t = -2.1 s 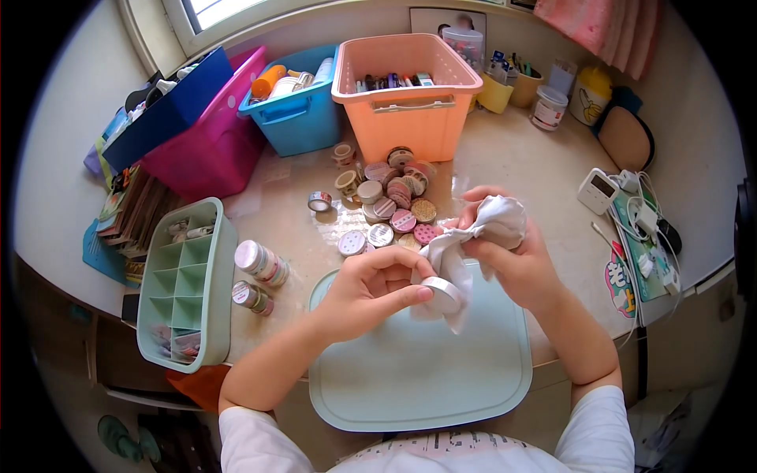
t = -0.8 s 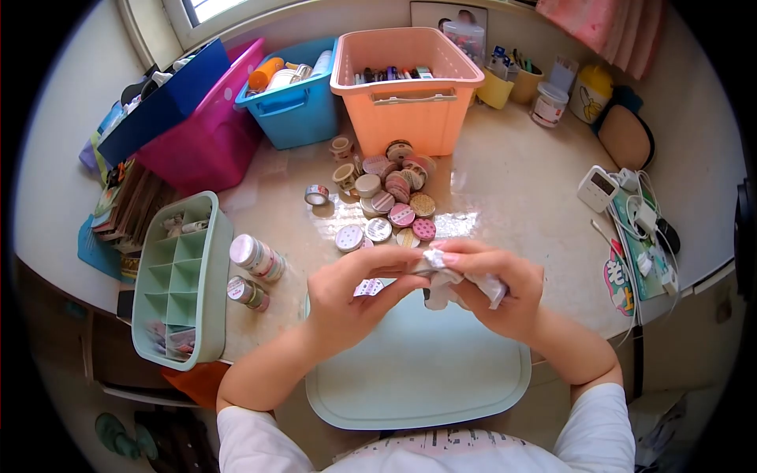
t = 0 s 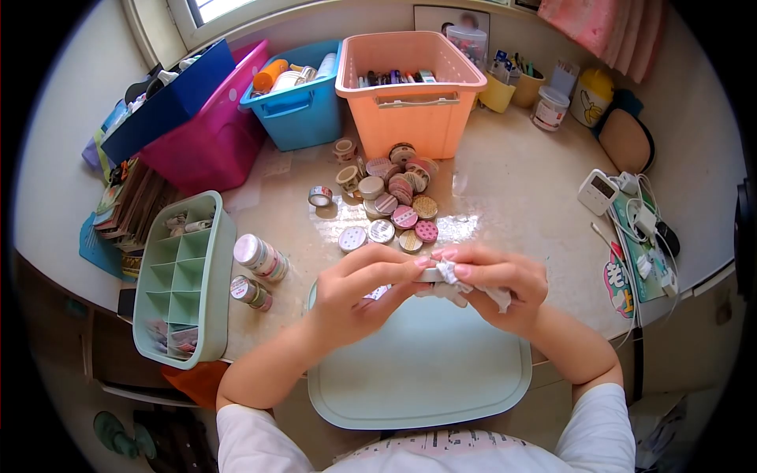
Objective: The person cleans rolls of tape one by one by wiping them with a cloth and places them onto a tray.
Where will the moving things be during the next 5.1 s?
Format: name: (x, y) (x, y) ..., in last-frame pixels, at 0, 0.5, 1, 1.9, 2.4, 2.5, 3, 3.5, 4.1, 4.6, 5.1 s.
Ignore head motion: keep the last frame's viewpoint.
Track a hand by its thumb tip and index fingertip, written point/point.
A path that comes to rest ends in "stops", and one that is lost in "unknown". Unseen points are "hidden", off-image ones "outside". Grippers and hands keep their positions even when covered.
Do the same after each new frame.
white cloth: (464, 284) (462, 282) (462, 275) (466, 279) (467, 279) (463, 280) (467, 257) (518, 225) (476, 301) (470, 251) (469, 232)
white tape roll with pale blue top: (432, 273) (432, 264) (427, 255) (430, 258) (432, 257) (433, 260) (448, 277) (461, 290) (441, 289) stops
white tape roll with text label: (381, 232) (381, 232) (381, 232) (381, 232) (381, 232) (381, 232) (381, 232) (381, 232) (383, 230) (380, 225) (408, 241)
left hand: (412, 281)/(421, 254) (413, 276)/(413, 264) (415, 270)/(412, 247) (413, 279)/(419, 245) (413, 277)/(412, 248) (412, 277)/(419, 252) (422, 286)/(417, 250) (435, 322)/(440, 300) (383, 242)/(370, 221) (385, 239)/(374, 210) (409, 265)/(404, 222)
right hand: (452, 283)/(456, 265) (456, 280)/(463, 258) (451, 276)/(460, 255) (452, 282)/(460, 258) (455, 278)/(461, 253) (451, 277)/(453, 255) (456, 247)/(458, 234) (508, 199)/(500, 191) (457, 311)/(450, 280) (461, 252)/(459, 226) (464, 235)/(461, 219)

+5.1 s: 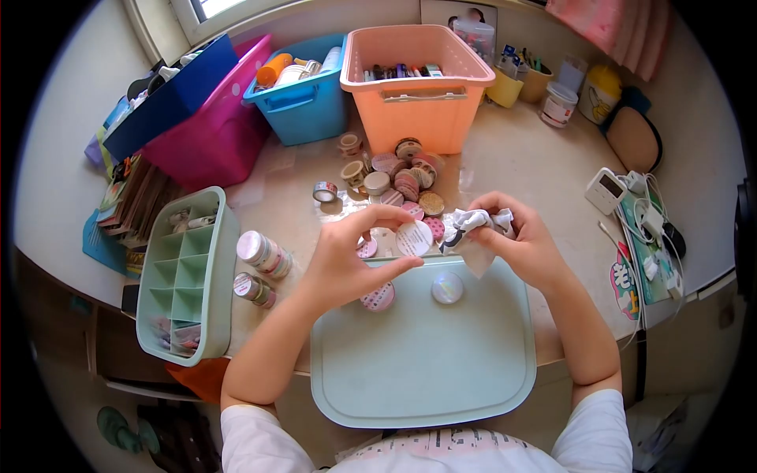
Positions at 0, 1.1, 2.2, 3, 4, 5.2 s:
white cloth: (475, 231) (461, 270) (481, 246) (506, 218) (466, 228) (464, 252)
white tape roll with text label: (414, 239) (430, 270) (424, 266) (468, 238) hidden (417, 241)
left hand: (414, 263)/(409, 219) (434, 299)/(423, 247) (426, 304)/(409, 253) (404, 239)/(399, 227) (412, 256)/(408, 238) (422, 270)/(426, 227)
right hand: (471, 233)/(468, 217) (460, 277)/(444, 250) (474, 254)/(464, 229) (502, 222)/(492, 208) (452, 243)/(458, 217) (466, 269)/(440, 252)

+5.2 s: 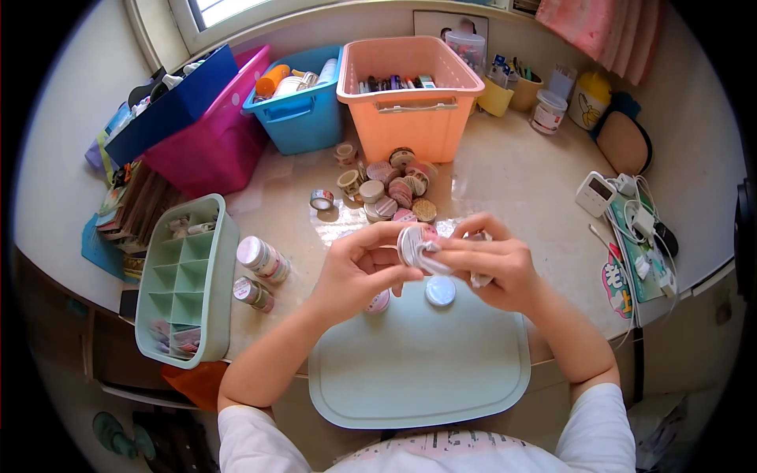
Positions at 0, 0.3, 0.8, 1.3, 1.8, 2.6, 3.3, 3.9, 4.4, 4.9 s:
white cloth: (455, 254) (473, 236) (452, 267) (449, 272) (453, 269) (466, 258) (461, 262) (465, 259) stops
white tape roll with text label: (410, 246) (421, 245) (415, 261) (421, 264) (425, 259) (431, 250) (425, 258) (429, 249) (428, 251) (412, 244)
left hand: (415, 271)/(419, 231) (409, 257)/(427, 241) (409, 273)/(421, 254) (408, 272)/(409, 254) (409, 272)/(424, 255) (406, 266)/(406, 250) (412, 258)/(420, 237) (414, 265)/(410, 227) (410, 257)/(409, 245) (394, 235)/(394, 226)
right hand: (458, 271)/(432, 253) (462, 244)/(454, 215) (441, 279)/(436, 252) (447, 276)/(437, 258) (446, 274)/(442, 258) (448, 259)/(448, 238) (445, 266)/(442, 244) (447, 262)/(447, 240) (446, 260)/(443, 236) (457, 244)/(435, 207)

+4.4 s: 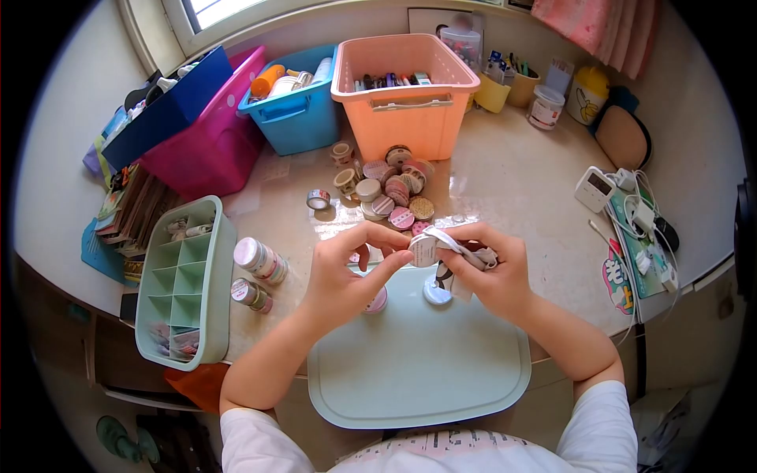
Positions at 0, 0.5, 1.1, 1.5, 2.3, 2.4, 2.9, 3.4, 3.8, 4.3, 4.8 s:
white cloth: (461, 254) (463, 255) (498, 263) (479, 239) (446, 256) (442, 258) (452, 269) (449, 264) (439, 274) (460, 253) (439, 271)
white tape roll with text label: (423, 250) (407, 243) (474, 292) (469, 296) stops
pale polka-dot tape roll: hidden hidden (344, 241) (369, 228) (417, 261) (412, 263) (419, 260) (412, 254) (409, 254) (420, 249) (416, 263)
left hand: (406, 256)/(405, 243) (390, 234)/(390, 225) (343, 247)/(342, 215) (372, 250)/(368, 196) (419, 287)/(399, 222) (419, 289)/(400, 225) (423, 289)/(424, 223) (414, 286)/(410, 229) (409, 286)/(414, 224) (408, 257)/(425, 240) (414, 276)/(414, 257)
right hand: (443, 258)/(439, 234) (454, 242)/(431, 205) (474, 283)/(475, 275) (472, 237)/(469, 208) (445, 279)/(425, 269) (438, 280)/(419, 276) (450, 259)/(438, 238) (442, 264)/(428, 247) (442, 271)/(422, 258) (453, 250)/(441, 222) (444, 276)/(434, 262)

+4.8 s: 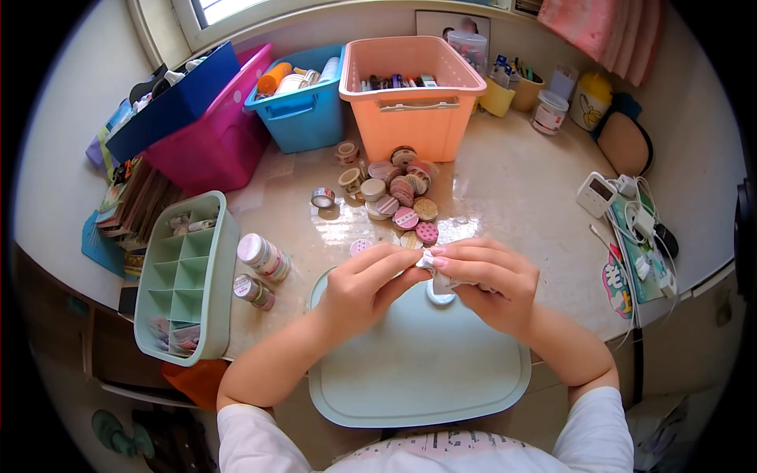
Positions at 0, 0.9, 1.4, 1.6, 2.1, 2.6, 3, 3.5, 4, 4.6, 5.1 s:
white cloth: (445, 271) (461, 265) (459, 265) (461, 266) (464, 272) (466, 276) (474, 265) (471, 273) (465, 282) (472, 284) (471, 273)
pale polka-dot tape roll: (423, 261) (428, 258) (428, 256) (429, 260) (436, 269) (435, 271) (433, 256) (430, 260) (429, 271) (440, 288) (360, 290)
left hand: (419, 275)/(419, 256) (414, 265)/(413, 235) (410, 259)/(414, 235) (421, 264)/(421, 227) (421, 270)/(424, 250) (415, 270)/(421, 256) (416, 270)/(413, 253) (419, 273)/(414, 252) (421, 281)/(417, 265) (418, 305)/(417, 264) (349, 304)/(350, 270)
right hand: (449, 276)/(440, 261) (452, 262)/(446, 239) (450, 269)/(447, 245) (449, 267)/(446, 243) (452, 276)/(443, 256) (456, 281)/(446, 262) (458, 266)/(459, 241) (457, 275)/(455, 251) (451, 285)/(444, 264) (465, 277)/(462, 256) (455, 268)/(453, 251)

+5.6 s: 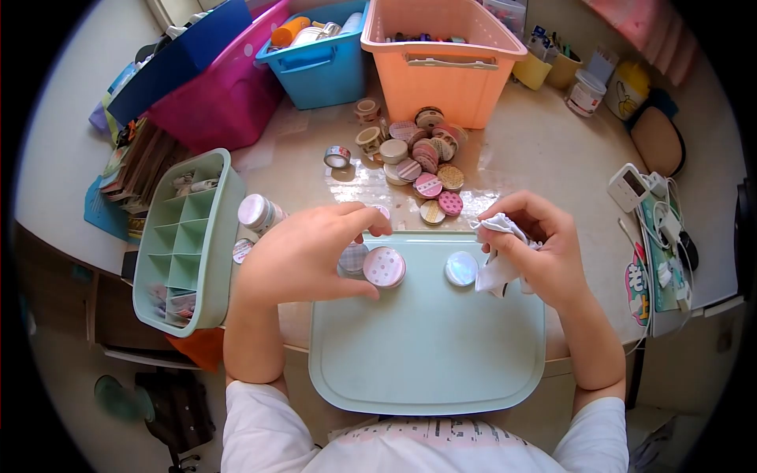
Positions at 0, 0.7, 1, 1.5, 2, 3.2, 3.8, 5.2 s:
white cloth: (502, 248) (498, 250) (503, 250) (499, 248) (497, 249) (506, 224) (500, 224) (501, 214)
pale polka-dot tape roll: (383, 266) (377, 261) (356, 257) (356, 257) (356, 257) (339, 253) hidden (313, 218)
pink and purple patterned tape roll: (386, 277) (386, 277) (386, 277) (386, 277) (386, 277) (343, 260) hidden (318, 226)
gray plaid tape roll: (352, 259) (352, 259) (352, 259) (340, 230) (361, 247) (332, 245) hidden (308, 209)
small light pink dotted tape roll: (381, 214) (381, 214) (381, 214) (381, 214) (381, 214) (381, 214) (381, 214) (426, 183)
left hand: (373, 292)/(381, 239) (377, 284)/(390, 256) (334, 285)/(364, 218) (339, 254)/(346, 209) (357, 275)/(376, 227) (336, 278)/(353, 222) (302, 214)/(309, 210) (434, 197)/(435, 164)
right hand: (487, 236)/(488, 222) (482, 239)/(482, 223) (487, 237)/(483, 222) (488, 230)/(485, 217) (485, 233)/(485, 219) (493, 208)/(494, 201) (487, 212)/(489, 204) (491, 202)/(492, 194)

